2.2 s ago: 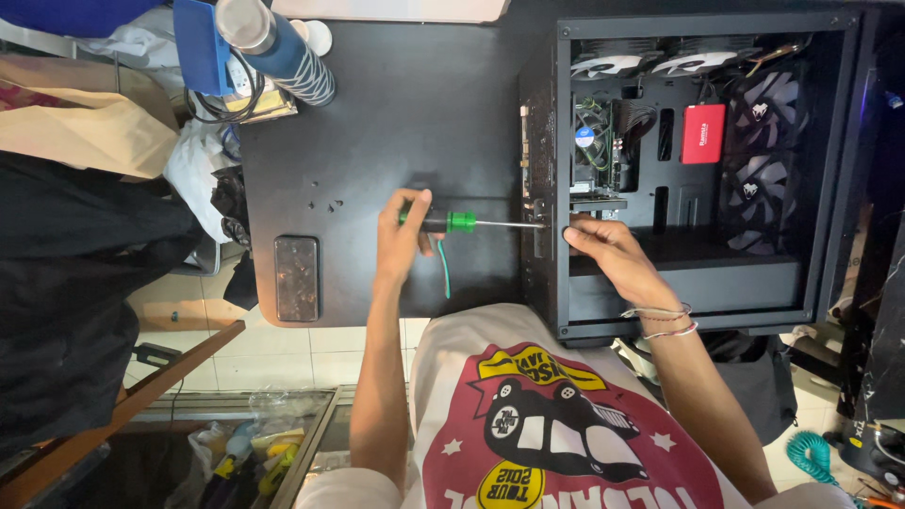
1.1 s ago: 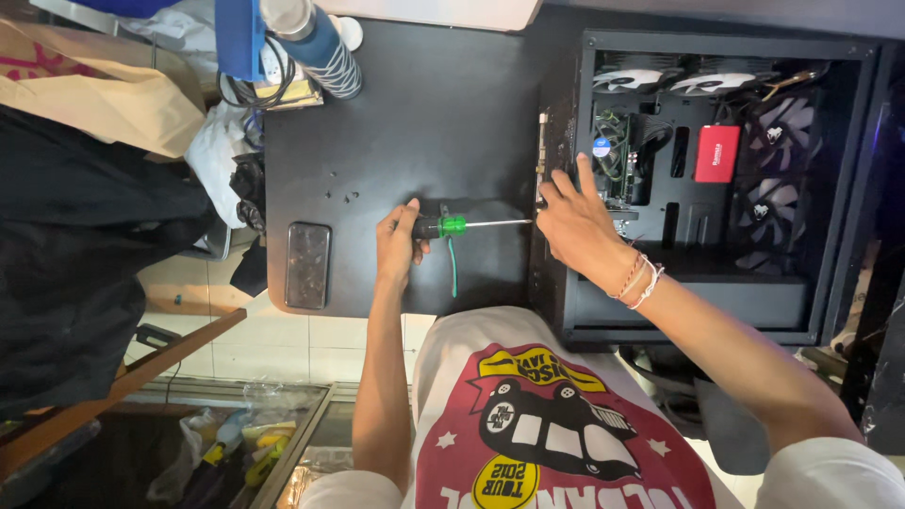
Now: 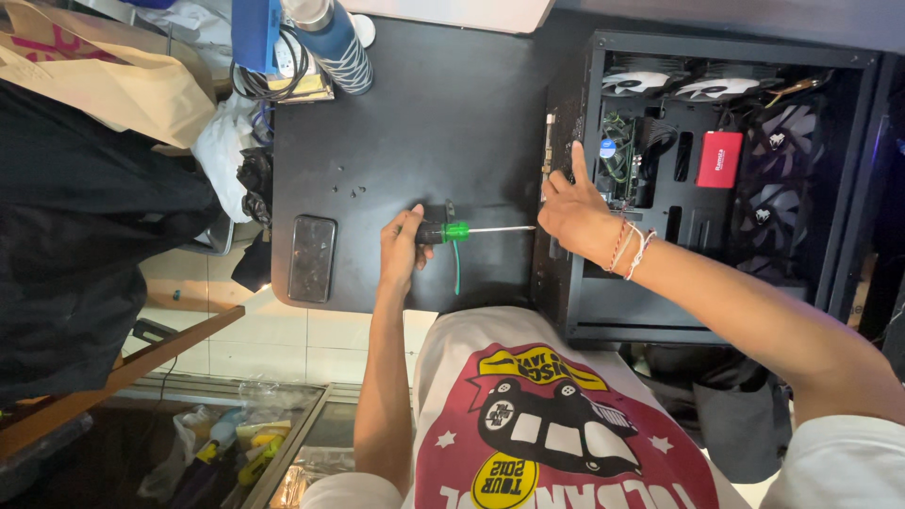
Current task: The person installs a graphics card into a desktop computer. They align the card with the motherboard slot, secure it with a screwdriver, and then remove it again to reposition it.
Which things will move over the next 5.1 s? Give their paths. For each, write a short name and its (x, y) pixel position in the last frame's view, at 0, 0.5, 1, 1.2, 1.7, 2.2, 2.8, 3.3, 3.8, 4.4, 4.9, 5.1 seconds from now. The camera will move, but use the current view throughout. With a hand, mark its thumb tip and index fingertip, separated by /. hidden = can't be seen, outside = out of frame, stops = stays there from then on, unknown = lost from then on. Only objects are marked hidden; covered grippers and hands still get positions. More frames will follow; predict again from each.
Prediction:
green and black screwdriver: (455, 230) (459, 233) (467, 234) (473, 234) (477, 234) (480, 234) (483, 234) (482, 231) (483, 231) (425, 249) (407, 241) (409, 244)
small screw: hidden hidden hidden hidden hidden hidden hidden (563, 239) (571, 240) (488, 216) (435, 197) hidden
left hand: (420, 209)/(427, 229) (422, 211)/(430, 231) (433, 210)/(440, 233) (440, 208)/(445, 228) (445, 207)/(446, 227) (448, 208)/(449, 228) (453, 205)/(456, 226) (453, 201)/(454, 223) (449, 200)/(454, 220) (389, 242)/(401, 252) (416, 260)/(401, 257) (423, 260)/(399, 259)
right hand: (573, 229)/(565, 220) (564, 226)/(549, 220) (541, 205)/(544, 201) (589, 185)/(588, 186) (573, 249)/(576, 241) (566, 240)/(561, 238) (586, 246)/(592, 247) (587, 252)/(580, 242) (589, 252)/(589, 232) (488, 224)/(481, 211) (435, 199)/(434, 194) (433, 193)/(429, 188)

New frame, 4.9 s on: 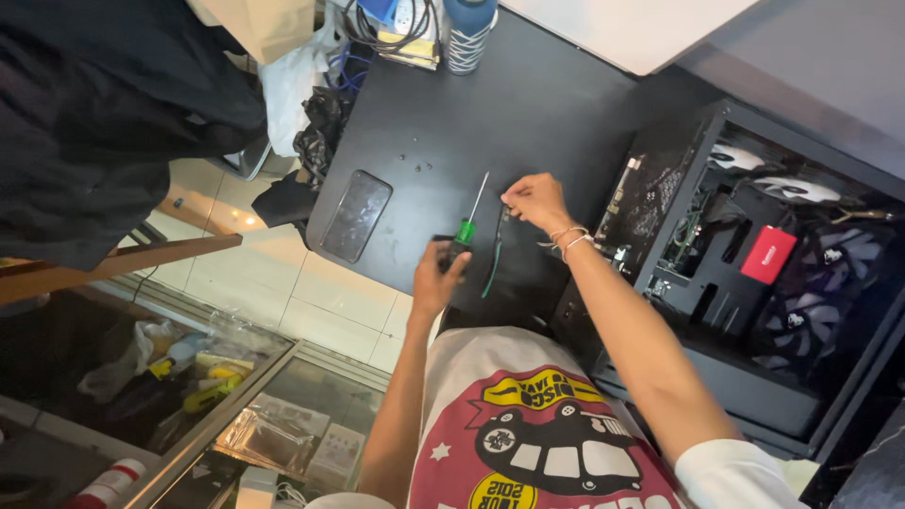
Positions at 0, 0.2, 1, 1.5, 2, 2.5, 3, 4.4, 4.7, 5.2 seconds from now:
left hand: (470, 253)/(452, 245) (474, 256)/(450, 247) (484, 253)/(454, 232) (495, 243)/(478, 216) (480, 233)/(473, 217) (465, 230)/(464, 209) (471, 228)/(473, 208) (646, 230)/(645, 222) (720, 288)/(729, 284) (685, 325)/(703, 309)
right hand: (506, 201)/(506, 197) (504, 195)/(501, 189) (553, 198)/(541, 193) (567, 197)/(558, 195) (554, 197)/(544, 202) (542, 202)/(534, 204) (489, 192)/(483, 175) (666, 237)/(668, 222) (742, 295)/(738, 288) (655, 313)/(650, 294)

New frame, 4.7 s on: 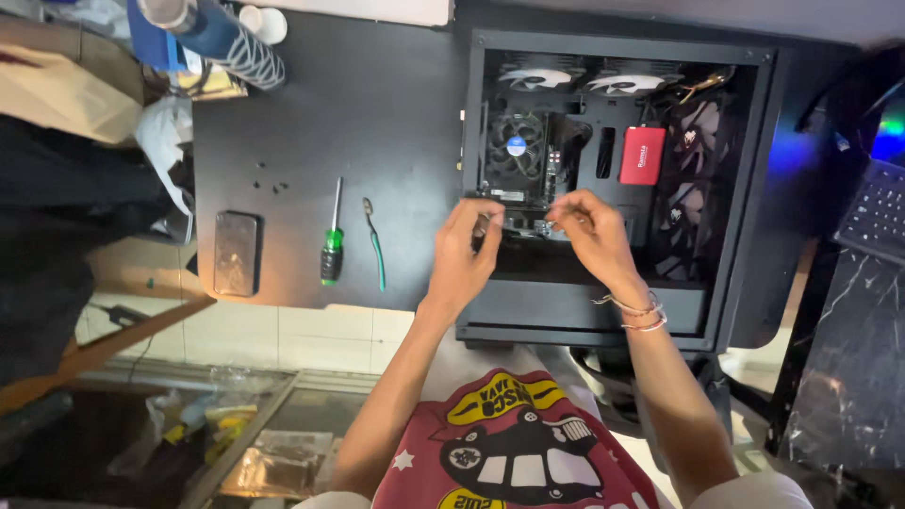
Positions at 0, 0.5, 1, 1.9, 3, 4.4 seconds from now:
left hand: (497, 220)/(501, 213) (493, 265)/(500, 244) (479, 271)/(474, 257) (444, 251)/(451, 232) (451, 232)/(449, 220) (443, 232)/(448, 228)
right hand: (557, 214)/(553, 208) (510, 255)/(505, 237) (525, 237)/(528, 237) (491, 214)/(480, 205) (474, 213)/(462, 208) (489, 225)/(474, 220)

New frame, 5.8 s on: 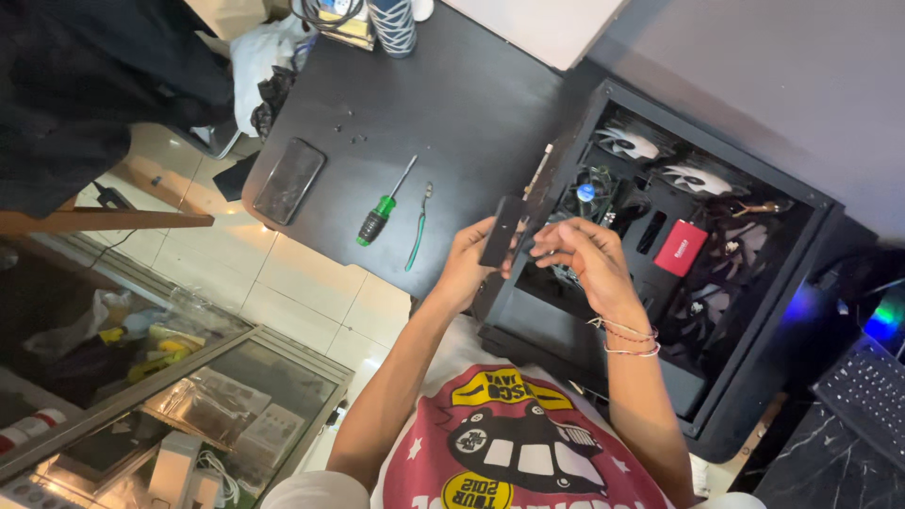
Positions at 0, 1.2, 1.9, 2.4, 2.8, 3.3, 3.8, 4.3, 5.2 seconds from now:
green and black screwdriver: (385, 206) (385, 206) (385, 206) (385, 206) (381, 206) (396, 202) (487, 178) (550, 194) (544, 214)
small black metal cover plate: (501, 232) (453, 177) (461, 175) stops
left hand: (504, 234)/(519, 234) (430, 195)/(435, 180) (459, 175)/(462, 195) (464, 221)/(467, 216) (370, 223)/(361, 202) (387, 221)/(374, 198) (468, 219)/(460, 175) (508, 195)/(522, 191) (510, 228)/(520, 215)
right hand: (561, 229)/(547, 236) (455, 180)/(463, 166) (464, 155)/(468, 149) (463, 193)/(466, 181) (396, 205)/(396, 191) (375, 203)/(391, 201) (461, 190)/(472, 156) (546, 205)/(564, 172) (531, 200)/(556, 203)

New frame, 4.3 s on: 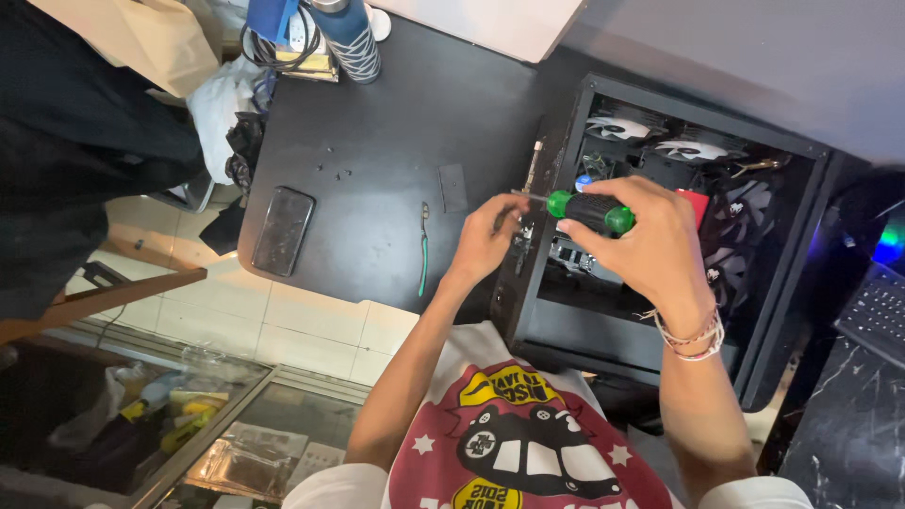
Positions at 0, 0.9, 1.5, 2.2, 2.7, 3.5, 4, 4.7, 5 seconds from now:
green and black screwdriver: (561, 205) (554, 222) (554, 224) (555, 223) (553, 225) (547, 224) (550, 230) (544, 231) (553, 227)
left hand: (515, 209)/(527, 203) (521, 239)/(528, 224) stops
right hand: (568, 228)/(582, 193) (547, 220)/(572, 218) (550, 226)/(572, 218) (549, 224)/(573, 218) (548, 229)/(572, 219) (534, 230)/(561, 213) (560, 253)/(566, 219) (544, 251)/(561, 210) (548, 235)/(584, 220)

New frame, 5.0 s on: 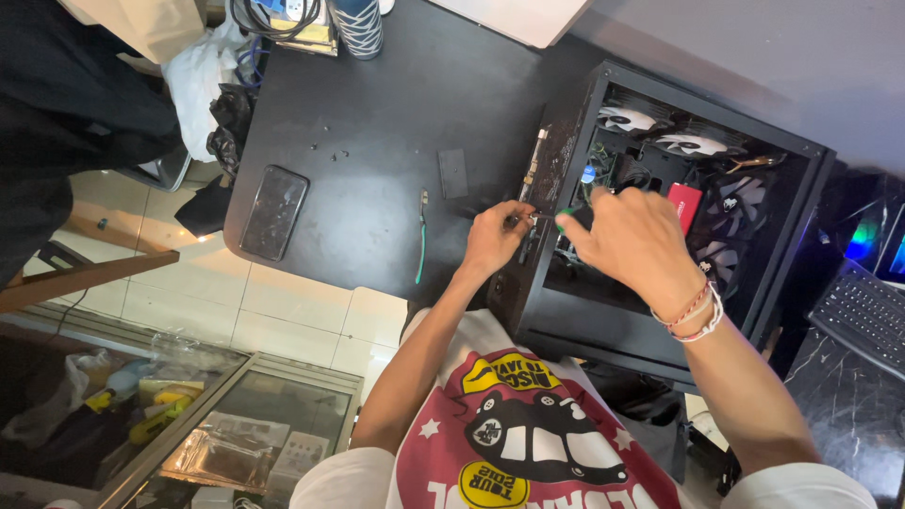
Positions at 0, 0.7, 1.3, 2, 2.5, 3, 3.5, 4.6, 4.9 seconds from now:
right hand: (566, 223)/(599, 209) (589, 228)/(613, 204) (584, 238)/(597, 207) (575, 240)/(582, 212) (568, 219)/(594, 238) (588, 243)/(563, 197) (586, 234)/(563, 199) (581, 226)/(561, 204) (551, 213)/(575, 197)

